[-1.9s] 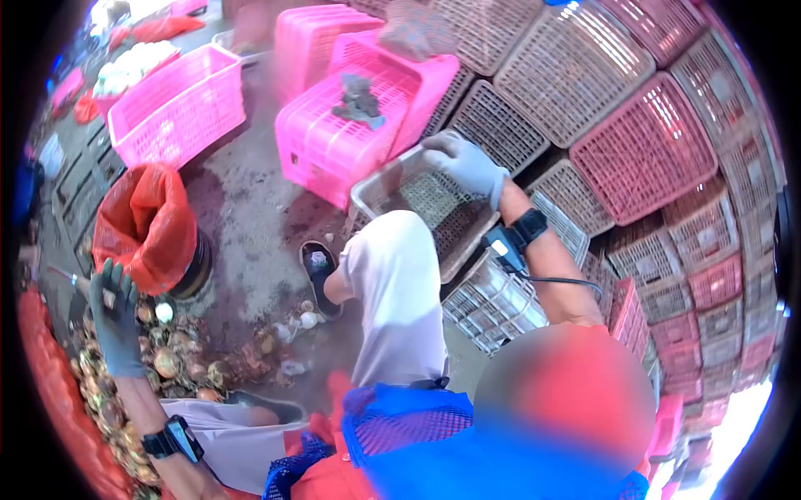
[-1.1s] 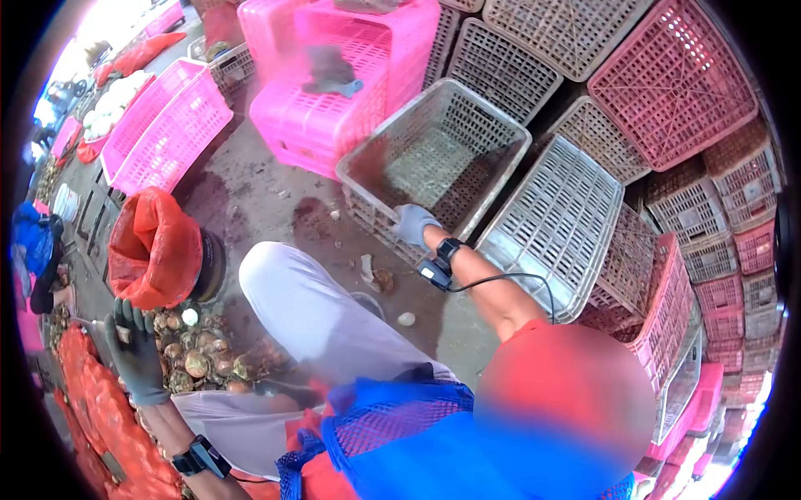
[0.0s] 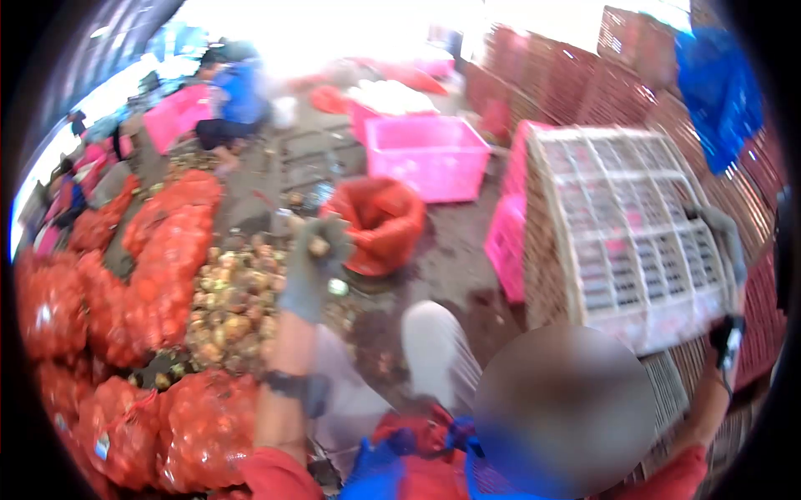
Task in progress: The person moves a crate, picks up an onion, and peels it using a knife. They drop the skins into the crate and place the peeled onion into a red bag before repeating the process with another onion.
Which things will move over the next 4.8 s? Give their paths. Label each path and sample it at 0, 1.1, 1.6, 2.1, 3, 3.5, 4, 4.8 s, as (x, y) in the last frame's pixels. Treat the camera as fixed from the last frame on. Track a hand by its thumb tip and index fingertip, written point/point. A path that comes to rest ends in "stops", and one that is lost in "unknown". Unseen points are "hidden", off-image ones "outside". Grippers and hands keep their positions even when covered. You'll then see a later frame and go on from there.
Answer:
grey plastic crate: (626, 237) (551, 207) (458, 294) (467, 311) (475, 272) (477, 261) stops
curved knife with wooden handle: (288, 219) (321, 190) (329, 197) (363, 257) (379, 262) (521, 257) (602, 289) (565, 307)
left hand: (301, 225)/(327, 222) (339, 194)/(358, 194) (345, 200)/(365, 195) (393, 261)/(407, 261) (400, 265)/(405, 265) (517, 301)/(514, 295) (367, 329)/(365, 333) (402, 330)/(393, 325)
right hand: (710, 215)/(694, 208) (634, 142)/(614, 149) (508, 278)/(501, 272) (509, 293)/(506, 282) (499, 320)/(495, 320) (514, 254)/(503, 253) (595, 291)/(597, 290) (553, 308)/(552, 313)

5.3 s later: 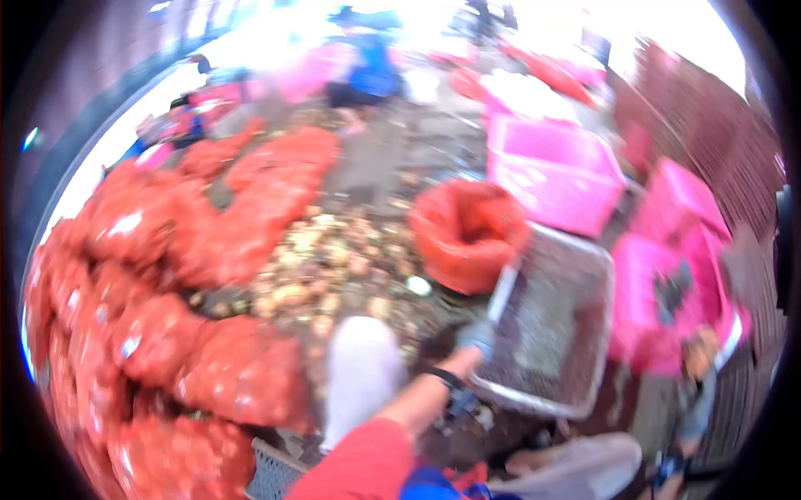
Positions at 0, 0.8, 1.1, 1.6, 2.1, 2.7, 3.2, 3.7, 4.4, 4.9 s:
grey plastic crate: (548, 322) (534, 341) stops
curved knife with wooden handle: (723, 350) (568, 302) (546, 317) (585, 291) (551, 315) (542, 327) (555, 310) (569, 301) (574, 303) (559, 330)
orange-skinned onion: (700, 350) (543, 328) (526, 310) (535, 293) (525, 296) (529, 297) (523, 300) (537, 308) (521, 294) (534, 301)
left hand: (488, 321)/(489, 326) (546, 333)/(554, 292) (519, 287)/(532, 289) (523, 277)/(544, 281) (509, 271)/(536, 279) (528, 285)/(534, 274) (526, 294)/(525, 282) (544, 322)/(547, 295) (529, 312)/(525, 266) (525, 297)/(538, 297)
right hand: (707, 369)/(698, 353) (556, 314)/(554, 299) (532, 324)/(559, 283) (577, 293)/(586, 278) (550, 322)/(536, 335) (536, 326)/(522, 350) (540, 317)/(545, 307) (548, 318)/(551, 291) (556, 316)/(553, 315) (553, 336)/(541, 331)

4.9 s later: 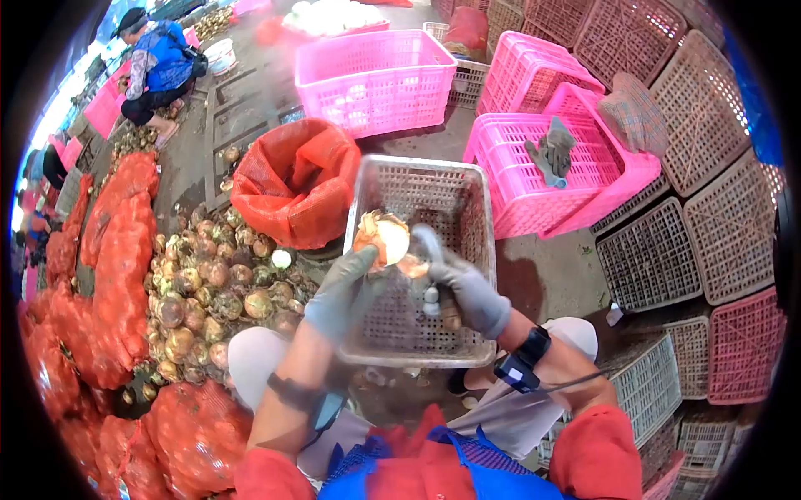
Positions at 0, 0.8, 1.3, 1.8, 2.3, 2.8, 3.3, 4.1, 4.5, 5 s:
curved knife with wooden handle: (433, 254) (432, 276) (441, 247) (420, 281) (452, 239) (407, 277) (431, 248) (429, 247) (457, 221) (403, 272)
orange-skinned onion: (382, 240) (402, 275) (394, 275) (396, 259) (381, 246) (395, 264) (399, 273) (398, 275) (409, 281) (399, 268)
left hand: (369, 241)/(386, 231) (417, 298)/(404, 238) (413, 297)/(399, 241) (398, 266)/(401, 236) (371, 245)/(383, 229) (414, 279)/(407, 249) (402, 276)/(400, 247) (388, 274)/(411, 262) (405, 301)/(421, 262) (402, 276)/(408, 259)
right hand: (429, 264)/(413, 263) (436, 265)/(437, 255) (457, 248)/(454, 246) (417, 287)/(409, 285) (427, 267)/(414, 240) (416, 282)/(404, 239) (444, 264)/(438, 247) (415, 259)/(400, 243) (435, 223)/(420, 231) (409, 292)/(399, 244)

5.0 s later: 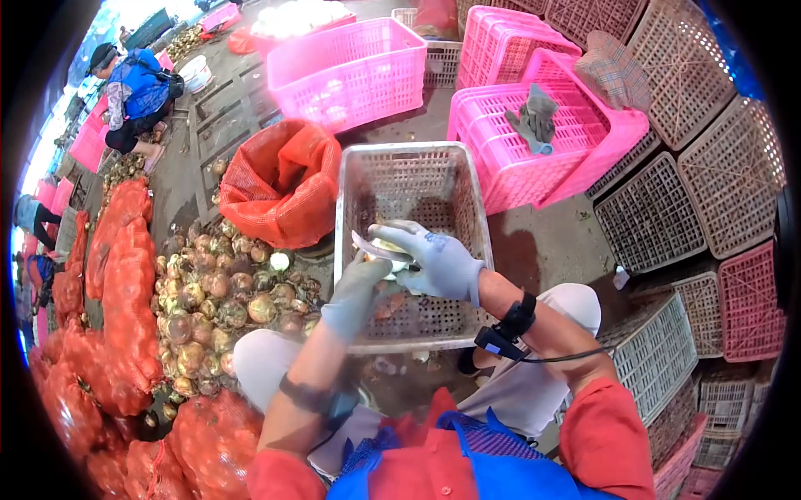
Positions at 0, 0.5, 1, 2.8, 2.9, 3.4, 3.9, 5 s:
curved knife with wooden handle: (388, 255) (433, 191) (418, 226) (446, 213) (461, 227) (432, 238) (411, 237) (388, 262)
orange-skinned onion: (388, 252) (414, 214) (375, 243) (284, 176) (295, 184) stops
dirty brown onion: hidden hidden hidden hidden hidden hidden (308, 295) (352, 258)
left hand: (389, 260)/(394, 242) (393, 249)/(387, 215) (383, 252)/(369, 206) (268, 186)/(278, 180) (246, 196)/(251, 192) (327, 325)/(304, 317) (299, 288)/(303, 286) (336, 235)/(359, 223)
right hand: (398, 275)/(380, 227) (429, 206)/(398, 213) (432, 229)/(419, 212) (458, 226)/(450, 208) (473, 235)/(464, 216) (449, 248)/(431, 225) (413, 251)/(408, 207) (382, 273)/(393, 287)

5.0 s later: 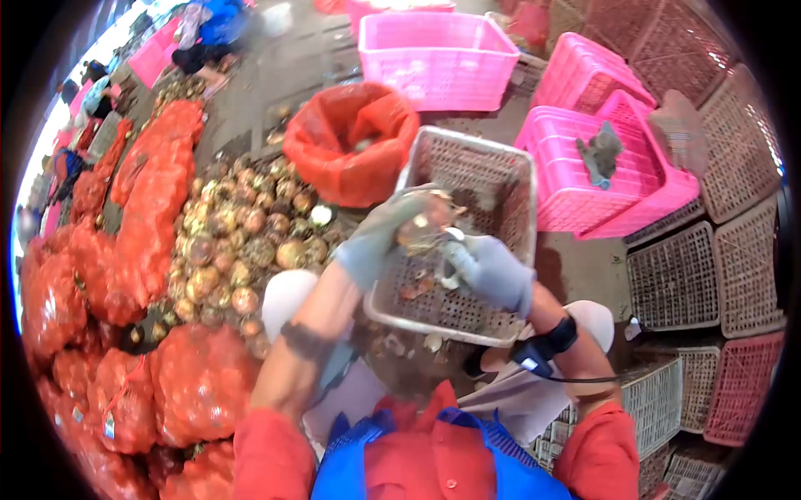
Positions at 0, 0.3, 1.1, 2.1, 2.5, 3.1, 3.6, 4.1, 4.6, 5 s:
curved knife with wooden handle: (453, 237) (441, 238) (485, 202) (474, 251) (454, 253) (476, 250) (485, 253) (469, 249) (507, 220) (463, 233)
dirty brown onion: (424, 221) (416, 202) (438, 199) (417, 212) (440, 226) (445, 241) (445, 239) (449, 226) (438, 217) (448, 238)
left hand: (418, 195)/(440, 192) (411, 182)/(422, 172) (391, 183)/(425, 169) (402, 212)/(416, 200) (440, 239)/(443, 202) (451, 260)/(442, 211) (449, 269)/(440, 211) (445, 234)/(455, 207) (434, 225)/(440, 198) (453, 264)/(448, 209)
right hand: (447, 245)/(448, 263) (440, 227)/(426, 261) (464, 214)/(457, 218) (473, 242)/(459, 237) (474, 253)/(474, 242) (486, 246)/(487, 237) (499, 261)/(494, 257) (465, 273)/(453, 275) (484, 253)/(473, 246) (478, 247)/(476, 214)

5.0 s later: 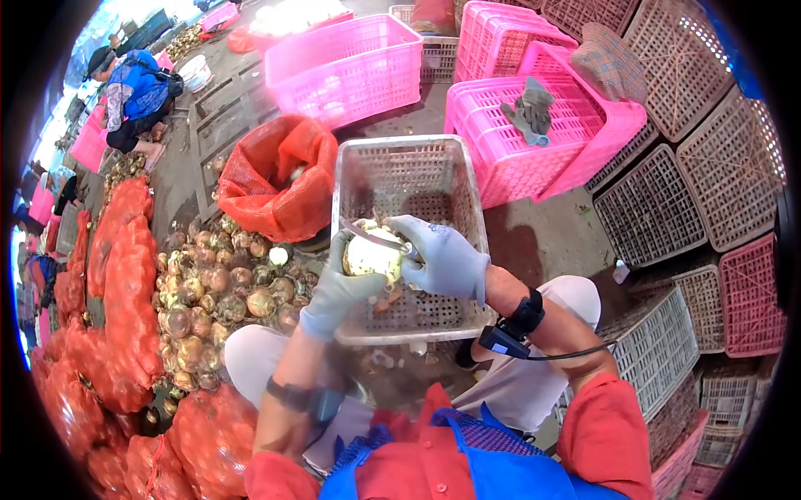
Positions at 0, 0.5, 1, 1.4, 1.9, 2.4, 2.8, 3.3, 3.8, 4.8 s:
curved knife with wooden handle: (388, 244) (418, 210) (398, 231) (425, 203) (384, 222) (378, 215) (364, 222) (386, 208) (381, 210) (426, 232)
dirty brown onion: (374, 254) (363, 246) (375, 252) (372, 234) (344, 230) (346, 231) (360, 248) (343, 228) (343, 239) (330, 230)
left hand: (384, 278)/(369, 224) (336, 240)/(357, 210) (371, 245)/(372, 217) (329, 226)/(368, 213) (318, 222)/(349, 205) (322, 235)/(355, 211) (354, 260)/(369, 215) (312, 229)/(347, 207) (323, 238)/(353, 213) (292, 223)/(345, 210)
right hand: (406, 253)/(396, 221) (417, 242)/(403, 225) (398, 253)/(390, 225) (420, 239)/(400, 222) (393, 234)/(404, 191) (385, 241)/(372, 199) (390, 246)/(373, 207) (397, 224)/(401, 192) (388, 232)/(374, 194) (427, 226)/(434, 195)

